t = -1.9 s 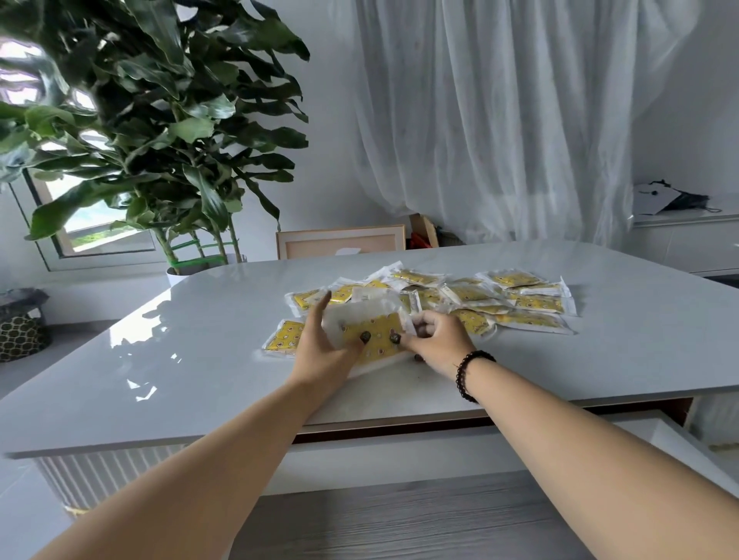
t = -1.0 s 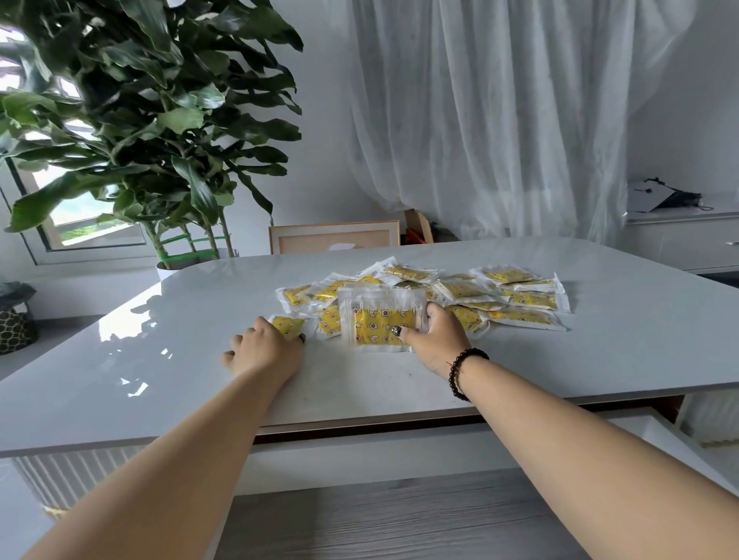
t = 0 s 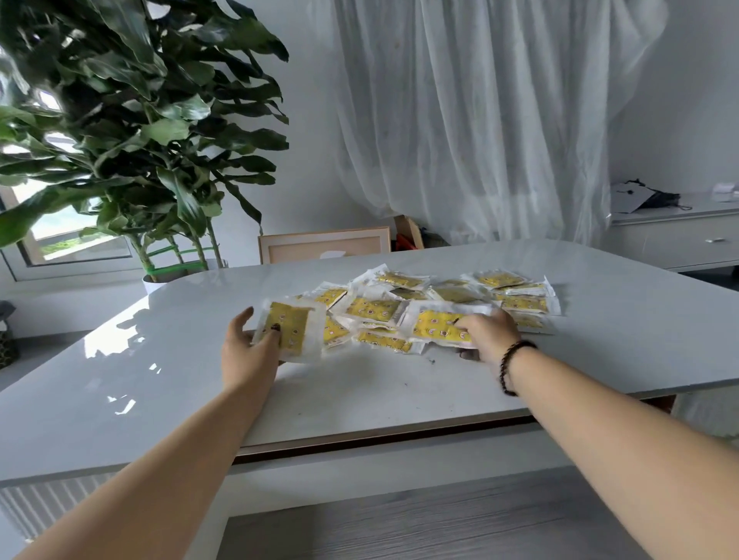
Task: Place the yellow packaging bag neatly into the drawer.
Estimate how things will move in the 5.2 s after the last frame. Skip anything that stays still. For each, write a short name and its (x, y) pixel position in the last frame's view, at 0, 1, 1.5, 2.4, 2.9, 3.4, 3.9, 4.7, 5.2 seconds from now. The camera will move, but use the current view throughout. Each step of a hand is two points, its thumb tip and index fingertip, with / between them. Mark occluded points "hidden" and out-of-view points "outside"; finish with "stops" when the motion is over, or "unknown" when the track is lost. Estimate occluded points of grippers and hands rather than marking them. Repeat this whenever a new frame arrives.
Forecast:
yellow packaging bag: (446, 326) (446, 363) (446, 363) (446, 363) (446, 363) (446, 363) (446, 363) (451, 378) (456, 379)
yellow packaging bag: (286, 328) (321, 339) (311, 337) (307, 323) (333, 333) (328, 349) (322, 348) (320, 358) (326, 356)
left hand: (274, 333)/(253, 308) (309, 345)/(310, 321) (318, 335)/(272, 317) (310, 332)/(298, 321) (309, 348)/(294, 326) (321, 363)/(301, 337) (314, 356)/(298, 336) (298, 350)/(309, 328) (319, 362)/(315, 340)
right hand: (457, 327)/(464, 318) (383, 312)/(383, 316) (400, 309)/(397, 312) (340, 334)/(366, 319) (357, 335)/(371, 313) (354, 338)/(363, 308) (432, 344)/(453, 324) (421, 383)/(438, 351) (424, 386)/(449, 347)

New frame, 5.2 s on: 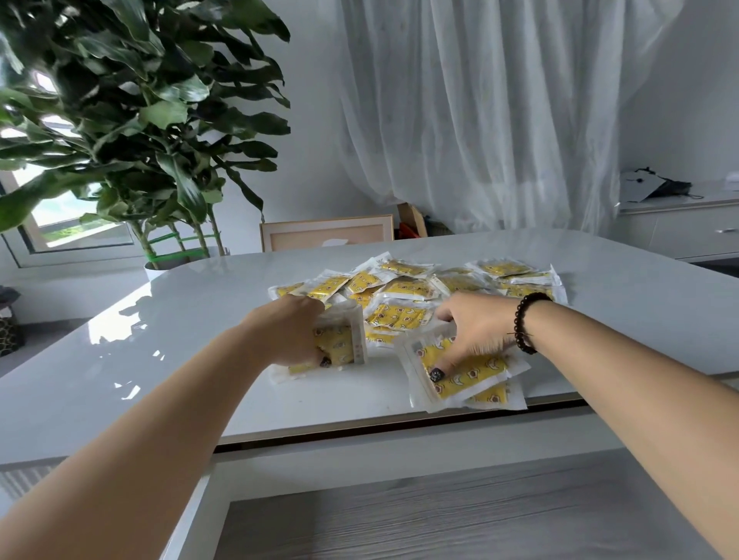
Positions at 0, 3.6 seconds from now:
yellow packaging bag: (464, 367) outside
yellow packaging bag: (327, 344) (129, 496)
left hand: (320, 350)/(316, 327) (151, 480)/(119, 494)
right hand: (427, 375)/(453, 336) (250, 558)/(277, 535)

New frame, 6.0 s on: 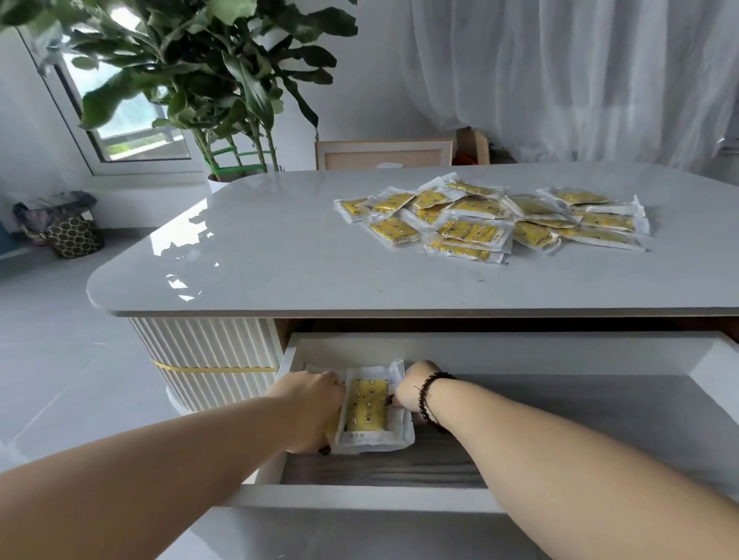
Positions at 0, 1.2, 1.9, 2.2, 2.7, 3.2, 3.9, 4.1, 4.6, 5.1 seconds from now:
yellow packaging bag: (471, 232) (471, 232) (471, 232) (473, 231) (461, 219) (466, 222) (428, 209) (439, 211) (470, 224) (403, 209)
left hand: (322, 431)/(332, 401) (380, 332)/(382, 325) (456, 260)/(442, 247) (444, 229)/(429, 225) (443, 235)/(423, 223) (434, 218)/(438, 223) (401, 229)/(397, 209) (412, 233)/(422, 211) (462, 237)/(458, 217) (400, 207)/(386, 207)
right hand: (400, 394)/(404, 401) (486, 337)/(479, 340) (549, 255)/(539, 256) (519, 230)/(516, 249) (496, 240)/(500, 238) (491, 236)/(501, 234) (538, 226)/(550, 206) (529, 227)/(541, 208) (494, 231)/(506, 207) (459, 256)/(464, 238)

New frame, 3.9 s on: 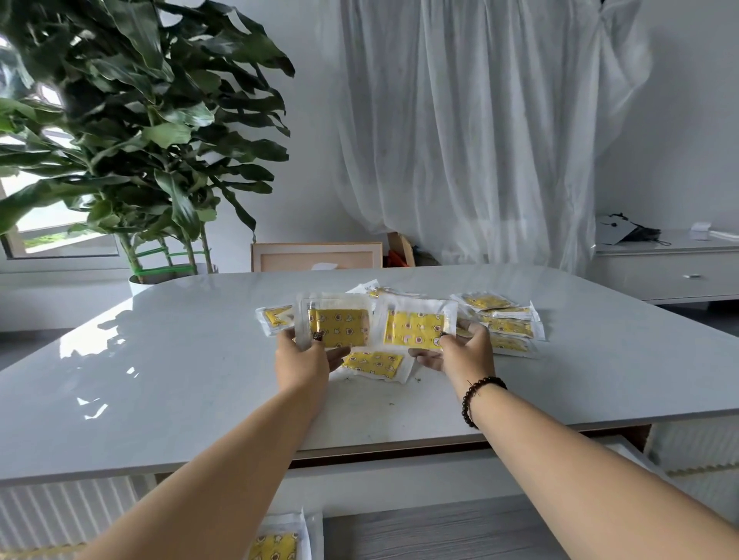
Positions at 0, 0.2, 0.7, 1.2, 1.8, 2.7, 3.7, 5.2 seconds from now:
yellow packaging bag: (339, 326) (350, 328) (380, 341) (315, 326) (333, 338) (340, 333) (346, 339) (357, 344)
yellow packaging bag: (374, 364) (374, 364) (371, 362) (368, 361) (386, 365) (422, 363) (437, 365) (417, 355)
left hand: (311, 348)/(308, 327) (322, 352)/(333, 329) (371, 356)/(366, 335) (310, 326)/(298, 325) (331, 336)/(275, 312) (330, 333)/(299, 325) (340, 337)/(281, 310) (347, 331)/(349, 335)
right hand: (443, 341)/(452, 320) (436, 341)/(446, 321) (403, 348)/(412, 323) (370, 376)/(378, 353) (400, 368)/(410, 329) (415, 360)/(447, 343) (433, 359)/(453, 351) (409, 352)/(407, 334)

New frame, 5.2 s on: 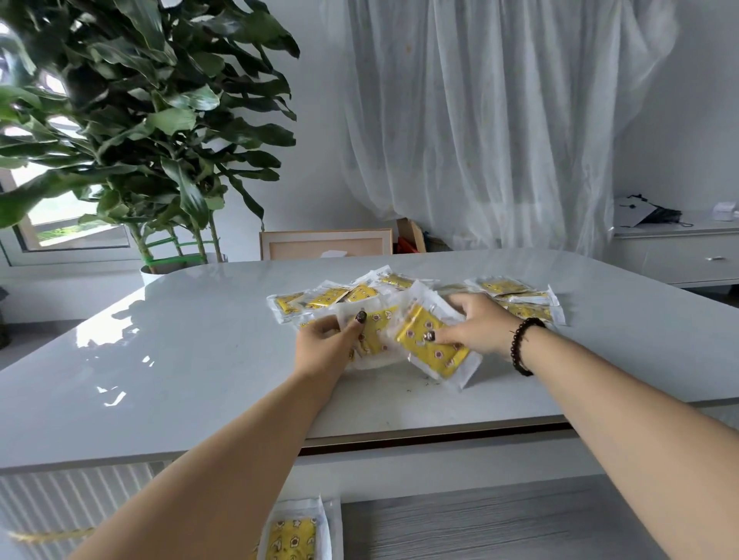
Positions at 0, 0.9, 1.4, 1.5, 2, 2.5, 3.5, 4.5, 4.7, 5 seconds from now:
yellow packaging bag: (372, 330) (371, 337) (352, 365) (351, 353) (351, 350) (319, 479) (237, 557) outside outside outside
yellow packaging bag: (434, 341) (405, 364) (434, 354) (434, 354) (437, 351) (497, 399) (358, 558) (357, 559) outside outside
left hand: (362, 317)/(363, 321) (367, 339)/(368, 284) (359, 358)/(357, 324) (355, 342)/(358, 313) (338, 340)/(348, 313) (306, 454)/(309, 427) (218, 532)/(232, 513) (247, 547)/(256, 514) outside/(287, 543) outside/(346, 554)
right hand: (426, 337)/(424, 319) (418, 367)/(411, 350) (431, 355)/(439, 345) (426, 351)/(436, 346) (419, 347)/(442, 347) (447, 390)/(473, 371) (359, 518)/(370, 526) (370, 513)/(388, 509) (339, 533)/(340, 469) (409, 549)/(385, 509)

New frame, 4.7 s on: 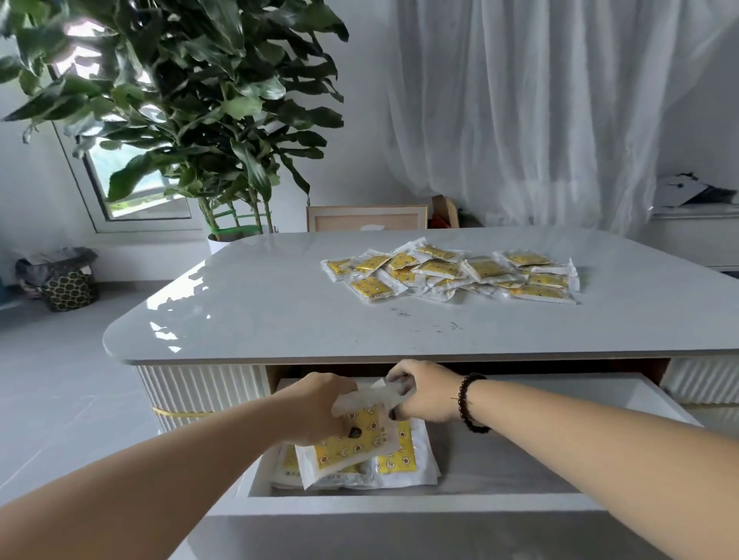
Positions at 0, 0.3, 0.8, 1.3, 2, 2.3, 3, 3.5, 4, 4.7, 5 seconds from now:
yellow packaging bag: (350, 435) (395, 429) (404, 400) (453, 427) (443, 449) (443, 454) (439, 445) stops
pile of yellow packaging bags: (450, 274) (450, 274) (450, 274) (450, 274) (450, 274) (450, 274) (450, 274) (450, 274) (444, 274) (442, 292) (440, 294)
left hand: (352, 426)/(354, 415) (400, 431)/(396, 413) (390, 395)/(383, 376) (383, 362)/(400, 363) (387, 467)/(401, 434) (396, 476)/(410, 432) (409, 395)/(409, 366) (404, 302)/(384, 284) (421, 256)/(396, 242) (433, 284)/(420, 274) (428, 270)/(415, 254)
right hand: (388, 414)/(387, 380) (437, 418)/(421, 398) (443, 416)/(439, 392) (455, 417)/(475, 409) (447, 438)/(462, 436) (450, 431)/(464, 426) (512, 406)/(525, 414) (509, 296)/(512, 293) (488, 255)/(514, 253) (461, 266)/(458, 273) (465, 268)/(473, 273)

